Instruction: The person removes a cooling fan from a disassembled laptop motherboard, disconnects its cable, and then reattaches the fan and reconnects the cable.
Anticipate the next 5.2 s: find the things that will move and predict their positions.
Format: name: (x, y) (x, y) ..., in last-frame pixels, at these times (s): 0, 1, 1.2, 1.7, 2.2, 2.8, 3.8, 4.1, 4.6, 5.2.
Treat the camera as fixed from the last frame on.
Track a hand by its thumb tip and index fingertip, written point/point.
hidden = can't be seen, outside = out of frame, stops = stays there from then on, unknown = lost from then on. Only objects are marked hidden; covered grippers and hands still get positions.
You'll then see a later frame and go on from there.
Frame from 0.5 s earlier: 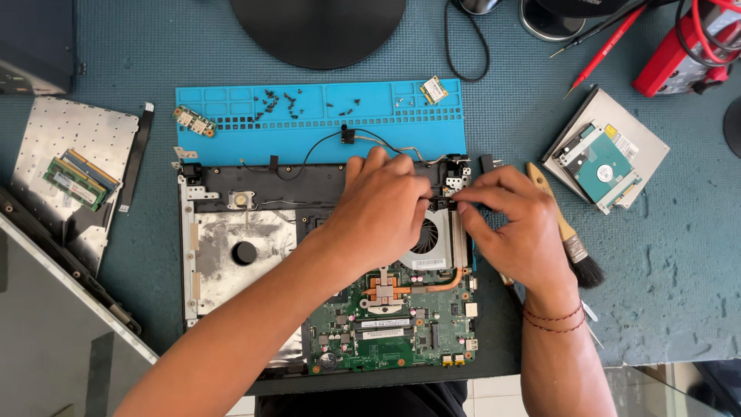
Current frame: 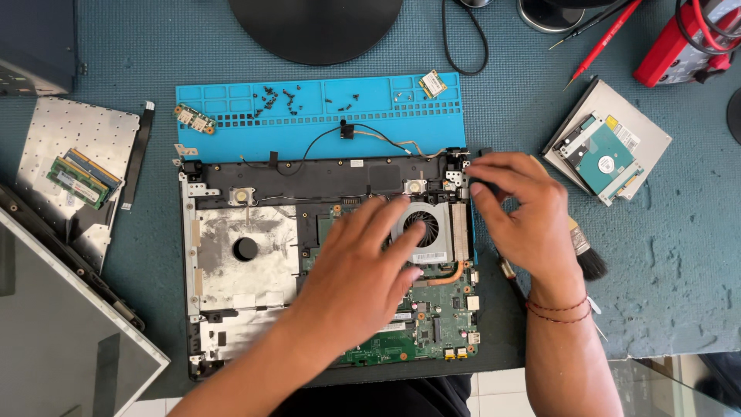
left hand: (416, 271)/(418, 225) (310, 311)/(313, 271) (223, 332)/(222, 304) (294, 363)/(291, 352) (326, 379)/(312, 372) (430, 341)/(427, 288) (458, 282)/(457, 220) (459, 270)/(459, 218) (457, 269)/(471, 211) (442, 273)/(458, 208)
right hand: (477, 183)/(466, 172) (479, 191)/(461, 176) (504, 188)/(491, 165) (461, 312)/(477, 300) (453, 318)/(464, 298) (468, 312)/(482, 287) (461, 298)/(487, 258) (469, 290)/(491, 262) (470, 292)/(489, 262) (471, 291)/(496, 245)

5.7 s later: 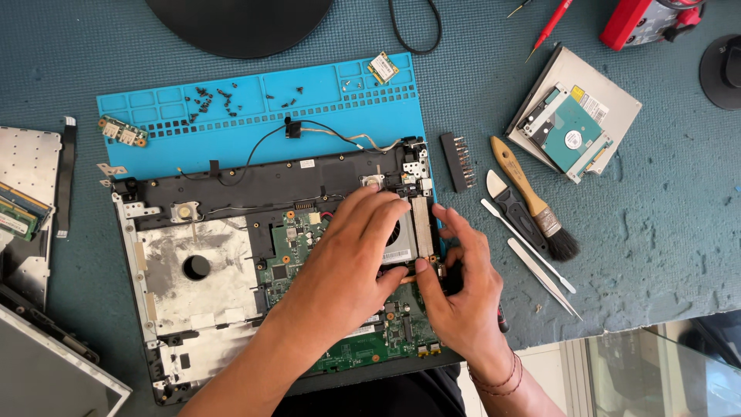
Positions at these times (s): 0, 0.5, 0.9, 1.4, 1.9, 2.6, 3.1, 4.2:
left hand: (406, 275)/(407, 208) (394, 273)/(396, 240) (366, 261)/(391, 248) (354, 231)/(379, 226) (349, 237)/(373, 235) (352, 244)/(363, 243) (349, 251)/(364, 247) (350, 254)/(373, 245)
right hand: (427, 261)/(449, 213) (431, 264)/(447, 214) (430, 272)/(442, 213) (430, 271)/(439, 215) (425, 259)/(439, 214) (373, 371)/(384, 284) (368, 373)/(385, 293) (414, 385)/(442, 309)

